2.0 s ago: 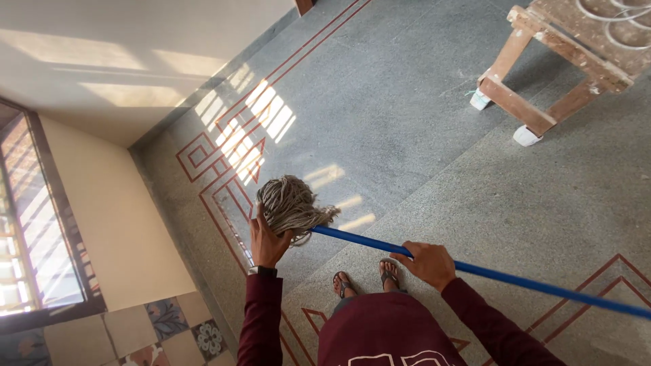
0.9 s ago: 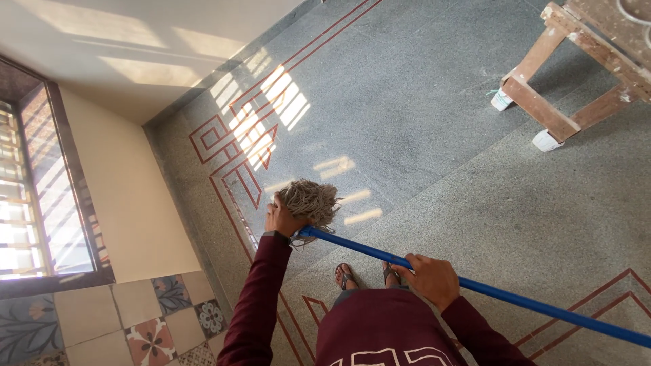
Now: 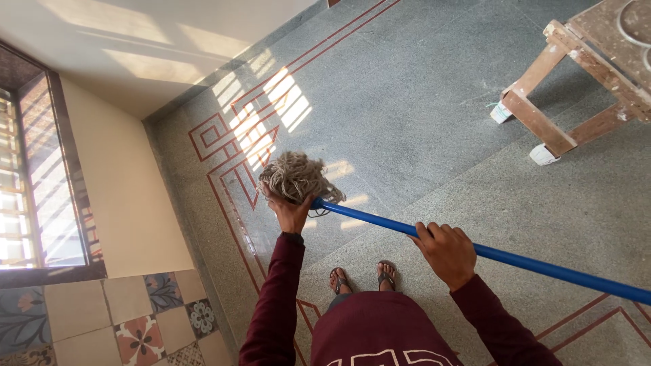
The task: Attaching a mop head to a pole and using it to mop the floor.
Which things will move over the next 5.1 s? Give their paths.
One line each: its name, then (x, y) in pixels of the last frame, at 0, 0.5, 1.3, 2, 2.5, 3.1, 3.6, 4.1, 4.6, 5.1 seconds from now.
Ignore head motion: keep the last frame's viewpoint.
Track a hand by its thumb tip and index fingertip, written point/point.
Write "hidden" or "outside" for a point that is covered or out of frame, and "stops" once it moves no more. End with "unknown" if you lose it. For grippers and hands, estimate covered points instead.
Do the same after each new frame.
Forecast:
string mop with blue pole: (402, 228) (398, 226) (401, 215) (343, 211) (326, 198) (281, 168) (269, 133) (299, 152) (297, 145) (298, 141)
left hand: (316, 197)/(263, 183) (314, 193)/(279, 209) (299, 190)/(301, 182) (284, 180)/(294, 168) (259, 150)/(273, 135) (239, 122)/(244, 119) (243, 152)/(258, 144) (272, 179)/(284, 191) (260, 142)/(265, 131) (253, 150)/(248, 146)
right hand: (411, 240)/(421, 225) (420, 228)/(414, 216) (434, 227)/(418, 211) (384, 257)/(392, 246) (280, 158)/(289, 142) (245, 122)/(252, 116) (249, 124)/(261, 120) (273, 116)/(282, 115) (284, 133)/(288, 119) (283, 131)/(291, 119)

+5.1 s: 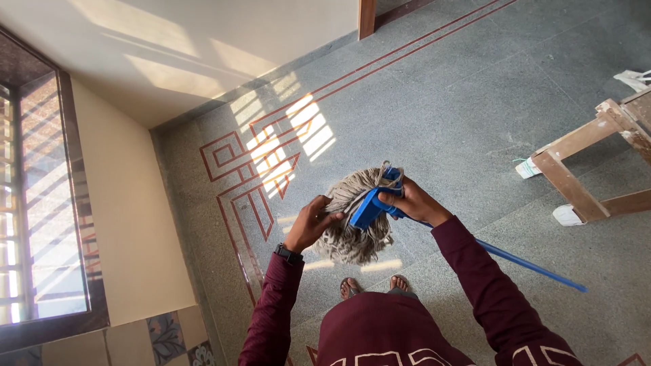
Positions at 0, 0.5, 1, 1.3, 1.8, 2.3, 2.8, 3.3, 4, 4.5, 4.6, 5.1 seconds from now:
string mop with blue pole: (395, 211) (404, 221) (411, 231) (414, 232) (417, 236) (413, 245) (389, 227) (376, 195) (380, 202) (454, 251) (448, 248) (382, 219)
left hand: (342, 217)/(330, 207) (335, 209)/(327, 200) (343, 220)/(340, 207) (332, 225)/(335, 215) (333, 221)/(330, 207) (345, 223)/(341, 205) (333, 218)/(341, 203) (322, 192)/(319, 188) (340, 193)/(323, 183) (340, 199)/(338, 193) (342, 200)/(339, 198) (359, 219)/(326, 165)
right hand: (382, 200)/(380, 181) (372, 187)/(377, 175) (373, 194)/(375, 188) (379, 193)/(381, 186) (382, 195)/(386, 181) (374, 203)/(372, 197) (370, 199)/(371, 182) (377, 190)/(386, 169) (383, 200)/(391, 183) (377, 204)/(383, 189) (374, 203)/(379, 187) (374, 206)/(377, 183)

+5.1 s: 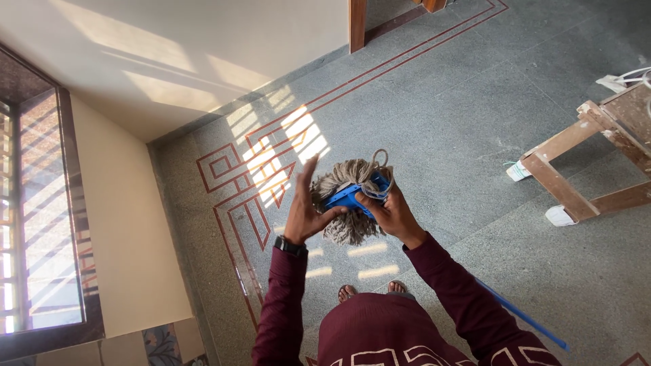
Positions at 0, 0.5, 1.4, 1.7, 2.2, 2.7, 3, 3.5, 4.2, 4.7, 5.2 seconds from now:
string mop with blue pole: (368, 211) (434, 232) (390, 242) (369, 236) (357, 232) (376, 245) (351, 252) (279, 265) (246, 243) (216, 234) (175, 279)
left hand: (347, 213)/(313, 162) (350, 216)/(335, 186) (340, 220)/(323, 200) (329, 214)/(318, 199) (238, 180)/(230, 174) (256, 222)/(248, 217) (231, 240)/(213, 236) (296, 277)/(298, 275) (256, 244)/(255, 241) (239, 229)/(236, 233) (208, 276)/(207, 280)
right hand: (360, 199)/(362, 177) (346, 209)/(353, 177) (344, 216)/(345, 190) (353, 251)/(358, 207) (442, 285)/(449, 285) (472, 274)/(484, 269) (427, 271)/(435, 270) (292, 276)/(286, 264) (256, 250)/(253, 243) (216, 243)/(237, 234) (177, 320)/(190, 299)

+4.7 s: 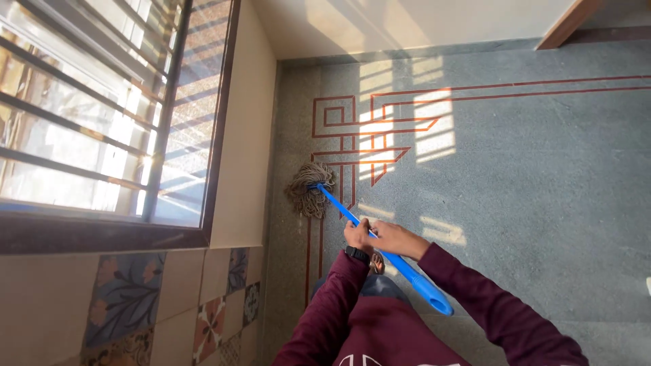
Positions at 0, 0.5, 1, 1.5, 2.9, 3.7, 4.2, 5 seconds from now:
string mop with blue pole: (351, 218) (303, 247) (295, 222) (319, 173) (317, 118) (354, 93) (301, 84) (338, 74)
left hand: (366, 218)/(362, 220) (322, 250)/(320, 253) (308, 227)/(307, 230) (328, 188)/(328, 191) (326, 139)/(328, 143) (361, 114)/(360, 118) (309, 103)/(311, 107) (348, 101)/(338, 97)
right hand: (363, 240)/(379, 235) (318, 313)/(324, 286) (301, 269)/(303, 258) (316, 223)/(323, 212) (331, 158)/(337, 150) (348, 125)/(354, 125) (314, 109)/(321, 110) (343, 95)/(345, 99)

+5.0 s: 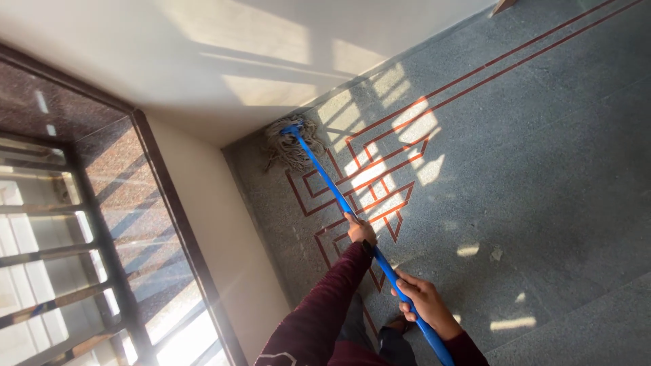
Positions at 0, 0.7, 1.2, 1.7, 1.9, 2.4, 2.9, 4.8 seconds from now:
string mop with blue pole: (346, 207) (414, 200) (386, 217) (434, 171) (471, 167) (459, 203) (470, 212) (574, 295)
left hand: (362, 218)/(344, 213) (420, 214)/(420, 213) (396, 234)/(384, 228) (447, 204)/(442, 203) (467, 179)/(464, 184) (472, 243)/(483, 242) (494, 260)/(480, 261) (598, 320)/(565, 306)
right hand: (400, 283)/(393, 270) (456, 306)/(456, 285) (442, 310)/(436, 293) (509, 250)/(498, 241) (528, 238)/(520, 228) (583, 323)/(567, 302) (566, 309)/(551, 295) outside

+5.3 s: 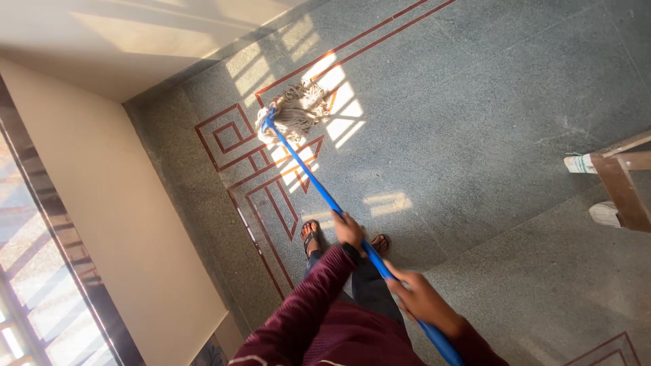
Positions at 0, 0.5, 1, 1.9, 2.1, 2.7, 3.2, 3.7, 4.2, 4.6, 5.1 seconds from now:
string mop with blue pole: (331, 201) (361, 189) (403, 199) (404, 227) (438, 227) (454, 280) (406, 333) (385, 292) (473, 297) (495, 318) (407, 341)
left hand: (347, 213)/(343, 210) (377, 205)/(371, 203) (417, 219)/(401, 208) (424, 236)/(418, 240) (459, 245)/(434, 236) (481, 306)/(452, 288) (429, 332)/(402, 319) (408, 284)/(387, 279) (491, 298)/(484, 291) (524, 331)/(488, 312) (418, 326)/(391, 318)
right hand: (389, 284)/(384, 262) (399, 265)/(397, 249) (452, 305)/(451, 287) (479, 314)/(469, 295) (503, 326)/(498, 308) outside outside outside/(457, 362) outside outside outside

